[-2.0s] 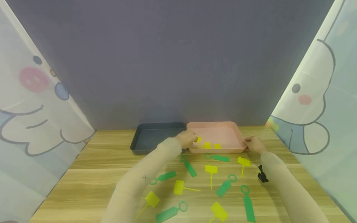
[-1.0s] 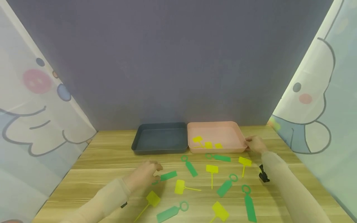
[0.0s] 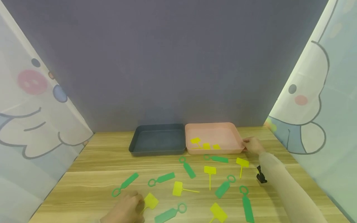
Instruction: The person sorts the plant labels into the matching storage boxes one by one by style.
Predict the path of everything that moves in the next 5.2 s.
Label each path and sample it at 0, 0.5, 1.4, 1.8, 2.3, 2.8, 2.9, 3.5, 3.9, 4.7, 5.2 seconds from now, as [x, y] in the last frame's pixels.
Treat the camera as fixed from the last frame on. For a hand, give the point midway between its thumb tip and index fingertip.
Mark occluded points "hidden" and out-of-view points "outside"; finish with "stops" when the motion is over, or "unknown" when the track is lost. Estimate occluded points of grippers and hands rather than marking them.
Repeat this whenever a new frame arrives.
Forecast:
yellow T-shaped plant label: [151, 202] [151, 202] [152, 203] [152, 203] [153, 205] [152, 206] [152, 206] [151, 206] [158, 190] [180, 165] [190, 156]
left hand: [139, 219] [139, 219] [139, 218] [138, 218] [138, 218] [137, 218] [137, 218] [132, 219] [144, 200] [167, 170] [180, 159]

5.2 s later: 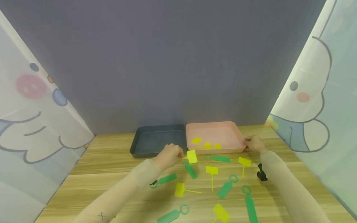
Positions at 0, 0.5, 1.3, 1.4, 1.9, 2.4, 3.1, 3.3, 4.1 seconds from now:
yellow T-shaped plant label: [191, 157] [205, 145] [211, 137] [212, 136] [211, 136] [209, 138] [206, 140] [206, 139] hidden
left hand: [181, 160] [195, 148] [203, 141] [204, 141] [205, 143] [205, 143] [202, 146] [202, 146] unknown

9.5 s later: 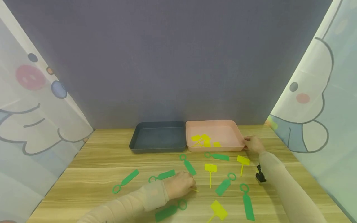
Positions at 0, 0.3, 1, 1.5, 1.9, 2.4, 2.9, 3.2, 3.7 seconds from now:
yellow T-shaped plant label: [194, 190] [193, 190] [195, 188] [200, 177] [204, 163] [211, 148] hidden hidden hidden
left hand: [193, 193] [193, 193] [193, 191] [197, 180] [201, 165] [211, 152] [210, 142] [204, 141] unknown

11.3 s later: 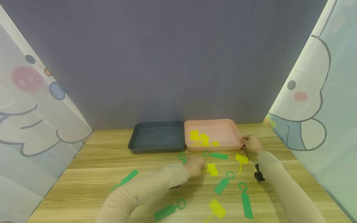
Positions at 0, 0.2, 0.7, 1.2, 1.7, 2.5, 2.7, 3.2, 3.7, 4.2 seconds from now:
yellow T-shaped plant label: [212, 170] [213, 169] [216, 162] [218, 144] [214, 131] [215, 136] stops
left hand: [203, 176] [204, 174] [206, 167] [208, 149] [206, 137] [211, 142] stops

